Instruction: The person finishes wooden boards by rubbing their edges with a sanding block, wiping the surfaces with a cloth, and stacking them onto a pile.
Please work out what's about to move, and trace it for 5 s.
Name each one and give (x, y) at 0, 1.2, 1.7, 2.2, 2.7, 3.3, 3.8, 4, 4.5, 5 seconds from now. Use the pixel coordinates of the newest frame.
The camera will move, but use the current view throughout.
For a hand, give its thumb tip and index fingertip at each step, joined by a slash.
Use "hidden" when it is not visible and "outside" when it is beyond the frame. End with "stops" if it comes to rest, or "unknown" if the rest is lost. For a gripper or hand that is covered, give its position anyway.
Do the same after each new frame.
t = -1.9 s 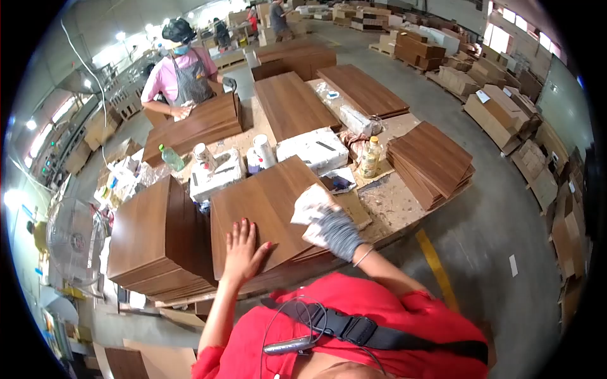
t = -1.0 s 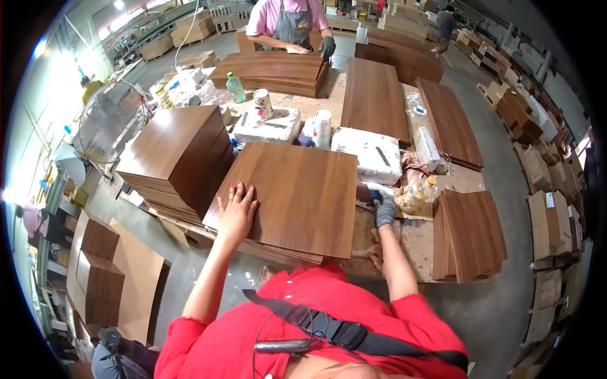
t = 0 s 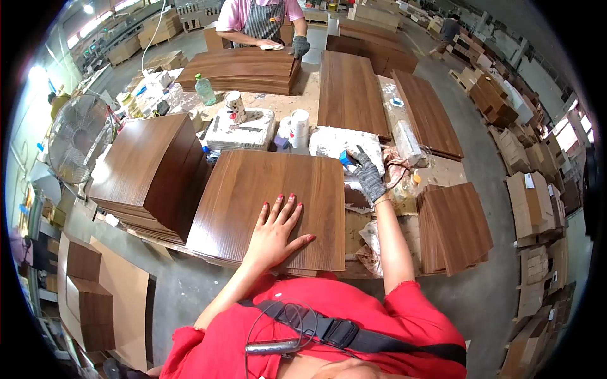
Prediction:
brown wooden board: hidden (280, 214) (273, 215) (258, 218) (256, 220) (264, 219) (271, 220) (273, 219) (279, 217) (270, 215)
blue sanding block: (348, 159) (363, 274) (345, 260) (219, 273) (250, 274) (253, 276) (282, 271) (331, 267) (377, 265) (404, 268)
right hand: (347, 167)/(346, 151) (365, 286)/(364, 263) (356, 267)/(335, 253) (214, 279)/(222, 259) (242, 279)/(258, 264) (246, 282)/(264, 266) (274, 278)/(294, 261) (322, 270)/(342, 257) (367, 265)/(383, 258) (416, 273)/(400, 271)

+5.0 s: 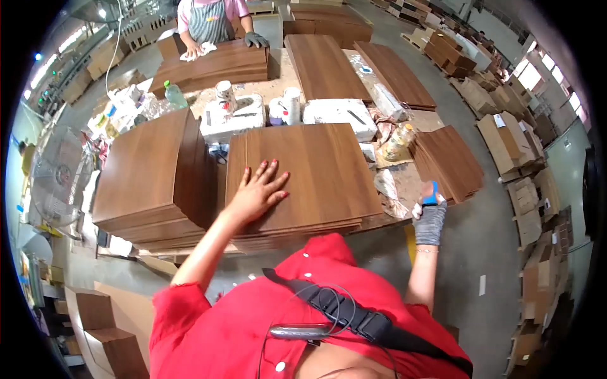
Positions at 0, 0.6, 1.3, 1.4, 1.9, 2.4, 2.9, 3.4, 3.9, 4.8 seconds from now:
brown wooden board: (308, 175) (303, 175) (290, 178) (287, 177) (282, 171) (286, 173) (287, 169) (287, 170) (297, 169) (310, 167)
blue sanding block: (429, 192) (385, 138) (250, 176) (240, 211) (238, 228) (239, 207) (238, 184) (244, 121) (247, 126) (349, 118)
left hand: (284, 196)/(286, 174) (316, 195)/(285, 171) (316, 188)/(297, 169) (311, 186)/(296, 170) (304, 185)/(293, 164) (307, 182)/(293, 164) (319, 185)/(301, 169) (316, 185)/(293, 165) (319, 185)/(296, 164) (321, 185)/(299, 162)
right hand: (440, 193)/(426, 196) (399, 134)/(384, 133) (263, 176)/(251, 165) (249, 213)/(234, 204) (249, 229)/(233, 219) (248, 210)/(238, 201) (245, 186)/(237, 177) (243, 122)/(244, 117) (247, 126)/(253, 125) (345, 119)/(350, 118)

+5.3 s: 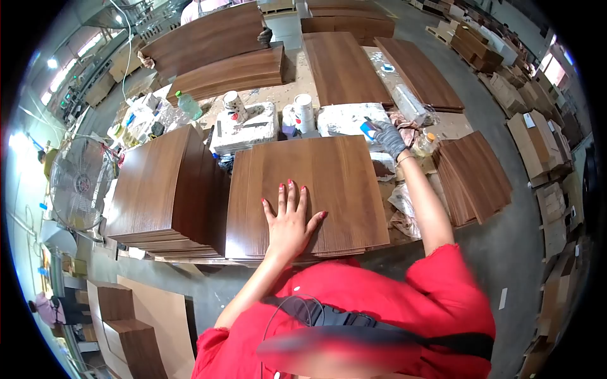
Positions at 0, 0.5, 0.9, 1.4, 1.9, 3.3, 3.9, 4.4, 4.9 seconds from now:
brown wooden board: (318, 194) (324, 197) (323, 197) (323, 197) (307, 203) (297, 208) (298, 211) stops
stained white cloth: (402, 208) (402, 208) (402, 208) (402, 208) (398, 203) (248, 266) (283, 283) (317, 277) (375, 264)
blue sanding block: (368, 130) (382, 173) (403, 241) (389, 170) hidden hidden hidden hidden hidden
right hand: (368, 132)/(366, 123) (383, 181)/(382, 165) (405, 252)/(401, 233) (391, 174)/(391, 161) (393, 195)/(399, 196) (275, 255)/(274, 249) (309, 267)/(308, 257) (328, 260)/(334, 252) (378, 243)/(384, 236)

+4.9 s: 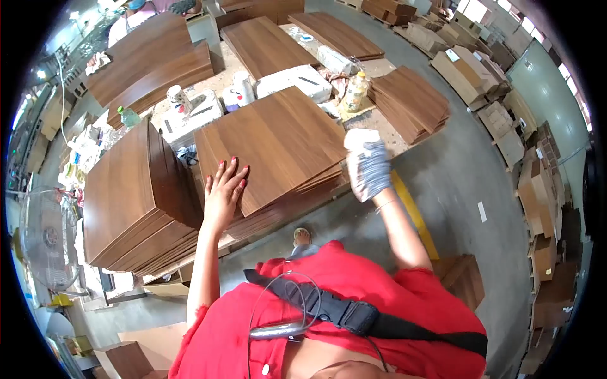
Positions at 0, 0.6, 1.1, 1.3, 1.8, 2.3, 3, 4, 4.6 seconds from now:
brown wooden board: (275, 147) (271, 145) (267, 145) (264, 144) (255, 148) (255, 149) (266, 136) (279, 132) (281, 134)
stained white cloth: (359, 145) (290, 118) (272, 107) (226, 180) (209, 167) (197, 130) (209, 120) (315, 101) (379, 139)
left hand: (244, 184)/(245, 168) (244, 181)/(243, 168) (242, 213)/(252, 227) (250, 205)/(261, 212) (250, 204)/(260, 209) (250, 206)/(261, 210) (293, 189)/(277, 151) (299, 184)/(280, 151) (323, 137)/(300, 118)
right hand: (351, 151)/(353, 145) (299, 136)/(287, 126) (287, 120)/(277, 105) (245, 178)/(233, 178) (225, 171)/(217, 170) (201, 132)/(199, 129) (211, 121)/(211, 119) (322, 112)/(319, 106) (390, 138)/(386, 134)

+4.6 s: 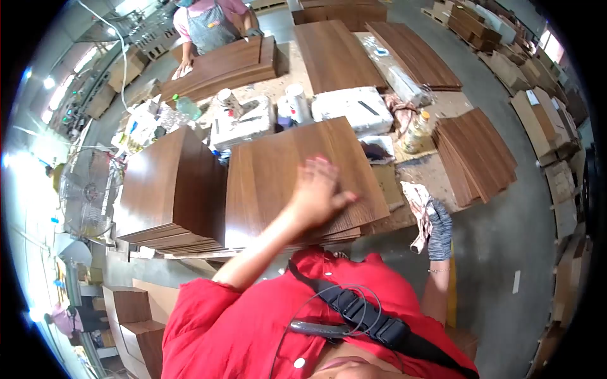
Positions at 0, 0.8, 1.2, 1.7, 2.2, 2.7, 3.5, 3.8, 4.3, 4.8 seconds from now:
brown wooden board: (305, 180) (299, 182) (302, 103) (324, 179) (323, 195) (305, 209) (318, 211) (317, 216) (306, 220) (274, 217)
stained white cloth: (416, 208) (370, 179) (401, 141) (384, 142) (378, 147) (315, 144) (276, 224) (311, 219) (402, 233) (300, 192)
left hand: (349, 195)/(333, 164) (261, 201)/(236, 189) (161, 157)/(207, 134) (236, 203)/(252, 177) (265, 233)/(274, 244) (267, 242)/(264, 256) (254, 243)/(264, 242) (256, 246)/(265, 248) (265, 251)/(265, 260) (228, 227)/(250, 228)
right hand: (429, 210)/(428, 202) (358, 168)/(362, 172) (391, 126)/(392, 118) (389, 148)/(390, 144) (384, 153)/(384, 148) (310, 147)/(312, 145) (282, 244)/(277, 222) (311, 243)/(315, 222) (413, 227)/(412, 218) (322, 245)/(334, 215)

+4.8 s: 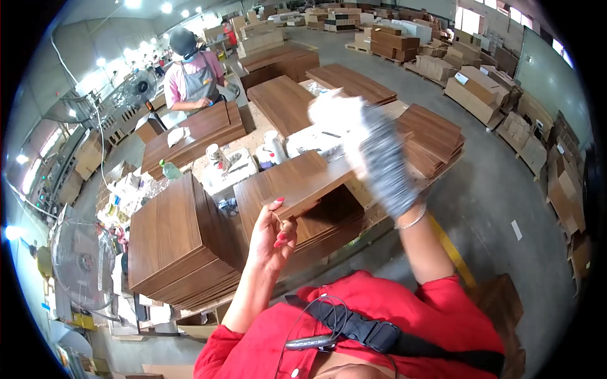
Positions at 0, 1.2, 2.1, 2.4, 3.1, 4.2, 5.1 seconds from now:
brown wooden board: (308, 182) (269, 171) (309, 152) (333, 138) (304, 150) (300, 154) (319, 203)
stained white cloth: (337, 118) (332, 141) (396, 81) (243, 138) (387, 76) (367, 123) (375, 146)
left hand: (274, 202)/(290, 201) (252, 219)/(241, 203) (258, 177)/(256, 177) (262, 181)/(259, 177) (249, 166)/(251, 160) (230, 170)/(236, 156) (263, 230)/(275, 230)
right hand: (354, 147)/(355, 122) (339, 156)/(336, 159) (397, 102)/(402, 85) (270, 147)/(259, 128) (385, 87)/(388, 77) (364, 124)/(358, 122) (375, 166)/(367, 166)

